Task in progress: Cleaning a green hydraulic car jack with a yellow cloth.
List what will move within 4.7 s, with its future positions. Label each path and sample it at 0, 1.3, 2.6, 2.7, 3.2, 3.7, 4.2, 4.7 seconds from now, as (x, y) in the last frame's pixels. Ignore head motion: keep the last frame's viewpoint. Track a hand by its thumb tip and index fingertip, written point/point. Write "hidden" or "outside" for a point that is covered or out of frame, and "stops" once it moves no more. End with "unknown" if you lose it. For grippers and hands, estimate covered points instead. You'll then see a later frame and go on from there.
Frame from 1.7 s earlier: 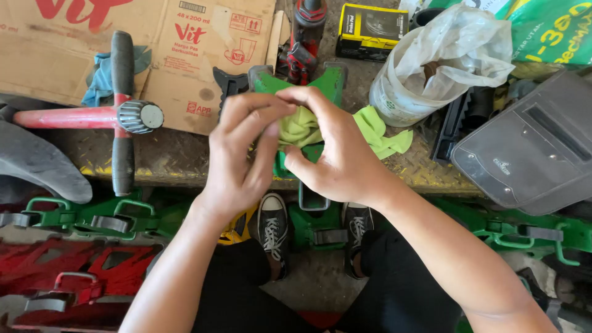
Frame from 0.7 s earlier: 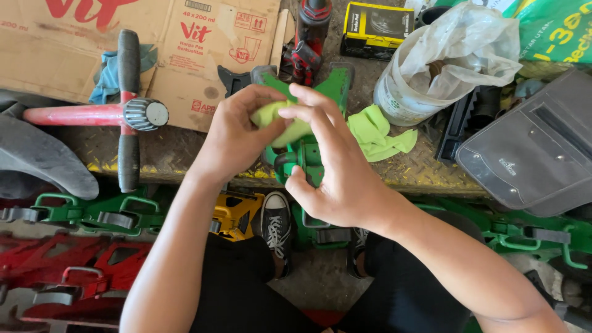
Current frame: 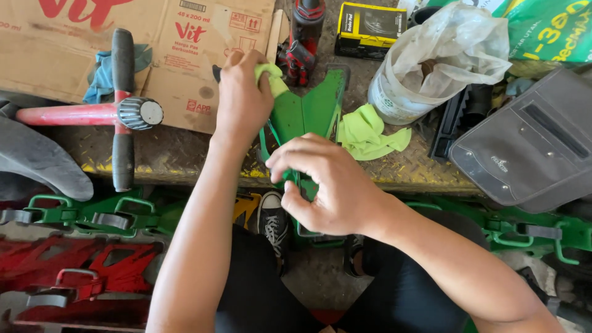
yellow-green wiping cloth: (271, 78) (264, 77) (288, 111) (280, 96) (263, 83) (266, 83) (258, 78) (259, 78)
green metal jack stand: (305, 125) (296, 113) (298, 130) (294, 121) (291, 118) stops
left hand: (263, 74)/(262, 63) (268, 77)/(259, 67) (296, 118)/(296, 104) (282, 98)/(278, 85) (265, 84)/(262, 70) (268, 83)/(264, 71) (259, 78)/(253, 67) (259, 80)/(255, 67)
right hand: (289, 188)/(283, 179) (284, 176)/(293, 173) (287, 202)/(298, 186) (286, 198)/(298, 182) (287, 195)/(298, 180) (286, 190)/(299, 176) (286, 197)/(299, 181) (286, 196)/(299, 180)

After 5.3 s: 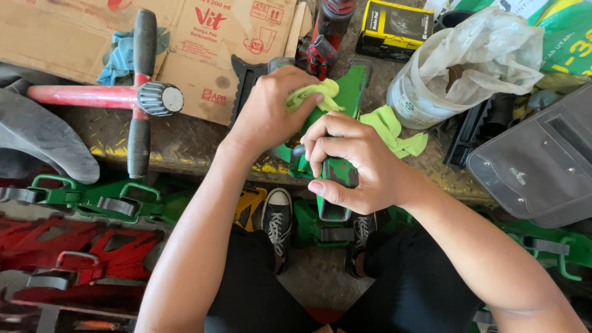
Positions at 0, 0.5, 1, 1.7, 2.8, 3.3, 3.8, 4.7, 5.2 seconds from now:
yellow-green wiping cloth: (316, 94) (295, 81) (284, 99) (281, 98) (279, 81) (280, 85) (279, 105) (281, 112) (278, 101)
left hand: (318, 98)/(316, 83) (295, 81)/(289, 71) (281, 107)/(270, 107) (277, 104)/(270, 97) (278, 87)/(274, 80) (275, 90)/(278, 78) (273, 109)/(274, 99) (274, 114)/(276, 103) (273, 101)/(272, 95)

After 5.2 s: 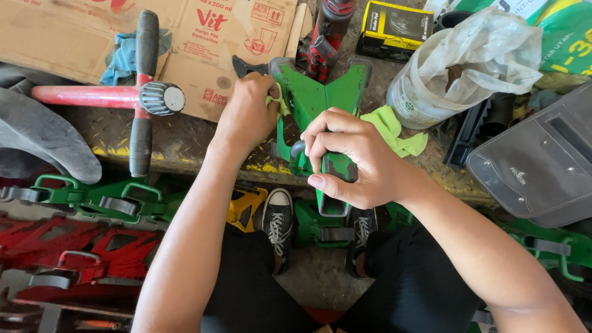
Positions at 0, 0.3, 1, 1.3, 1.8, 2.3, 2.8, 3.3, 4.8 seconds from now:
yellow-green wiping cloth: (278, 101) (279, 101) (276, 82) (277, 76) (275, 75) (274, 77) (277, 77) (320, 87) (317, 86)
left hand: (273, 100)/(272, 94) (271, 107)/(272, 98) (274, 92)/(272, 84) (275, 87)/(273, 79) (271, 87)/(270, 79) (271, 87)/(269, 79) (275, 85)/(271, 79) (308, 93)/(313, 84) (332, 106)/(329, 80)

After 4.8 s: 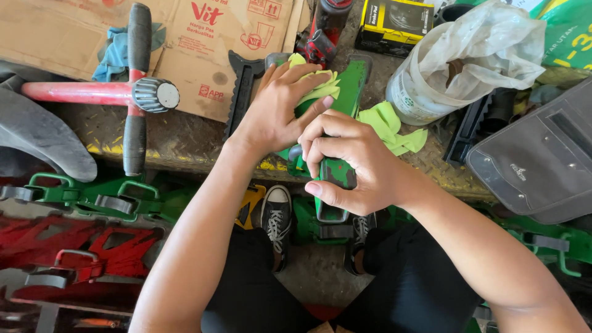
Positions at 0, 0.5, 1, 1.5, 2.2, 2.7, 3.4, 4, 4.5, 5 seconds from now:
yellow-green wiping cloth: (315, 82) (318, 83) (318, 83) (319, 83) (318, 84) (329, 87) (296, 64) (277, 58) (272, 67) (271, 70)
left hand: (330, 102)/(328, 76) (332, 108)/(331, 77) (333, 109)/(330, 76) (333, 107)/(329, 75) (332, 107)/(327, 74) (331, 112)/(337, 88) (281, 75)/(290, 61) (267, 77)/(269, 60) (265, 86)/(264, 71) (264, 90)/(265, 73)

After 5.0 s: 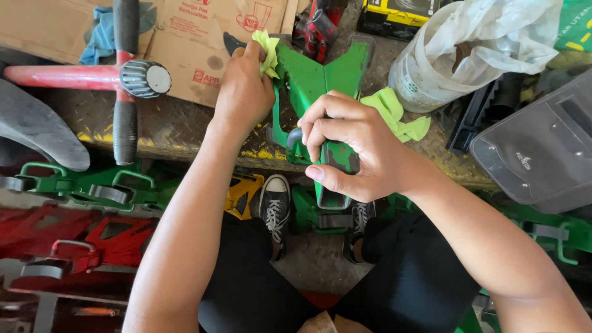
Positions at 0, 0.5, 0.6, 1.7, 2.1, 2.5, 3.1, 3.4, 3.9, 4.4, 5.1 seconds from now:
yellow-green wiping cloth: (267, 53) (268, 53) (267, 53) (267, 53) (266, 53) (266, 52) (271, 54) (293, 68) (306, 82) (315, 64) (334, 56)
green metal jack stand: (316, 95) (315, 95) (314, 95) (316, 95) (316, 96) (315, 96) (318, 98) (320, 96) (320, 112) (321, 107) (323, 99)
left hand: (261, 75)/(261, 57) (264, 80)/(259, 57) (264, 80)/(259, 56) (266, 82)/(260, 59) (269, 86)/(260, 60) (269, 87)/(261, 63) (266, 76)/(262, 61) (285, 81)/(276, 72) (295, 90)/(304, 77) (316, 90)/(312, 48) (336, 153)/(297, 38)
right hand: (311, 176)/(323, 160) (312, 175)/(323, 159) (312, 175)/(323, 159) (311, 174)/(323, 160) (311, 174)/(323, 160) (312, 174)/(324, 159) (312, 182)/(322, 166) (310, 176)/(322, 160) (312, 154)/(312, 118) (312, 139)/(318, 79) (361, 56)/(336, 61)

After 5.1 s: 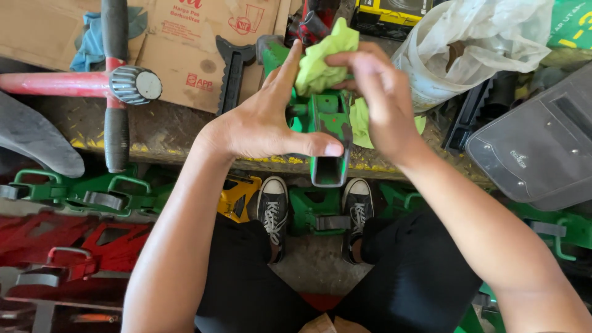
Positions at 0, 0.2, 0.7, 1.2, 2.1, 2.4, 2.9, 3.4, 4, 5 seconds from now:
yellow-green wiping cloth: (326, 58) (322, 67) (341, 64) (344, 61) (354, 54) (348, 61) (332, 79) (331, 76) (335, 66) (346, 66)
green metal jack stand: (316, 102) (315, 105) (314, 103) (315, 103) (315, 105) (314, 104) (315, 103) (315, 100) (315, 94) (312, 87)
left hand: (330, 156)/(289, 40) (332, 169)/(292, 45) (332, 172)/(305, 61) (330, 171)/(308, 63) (333, 180)/(322, 85) (332, 179)/(321, 84) (331, 169)/(325, 78) (332, 159)/(318, 72) (333, 131)/(324, 72) (330, 108)/(334, 64)
right hand: (352, 58)/(328, 63) (326, 79)/(330, 73) (342, 66)/(360, 57) (348, 63)/(365, 67) (358, 50)/(365, 47) (355, 62)/(362, 56) (336, 93)/(345, 82) (339, 92)/(346, 81) (346, 84)/(348, 73) (344, 93)/(347, 83)

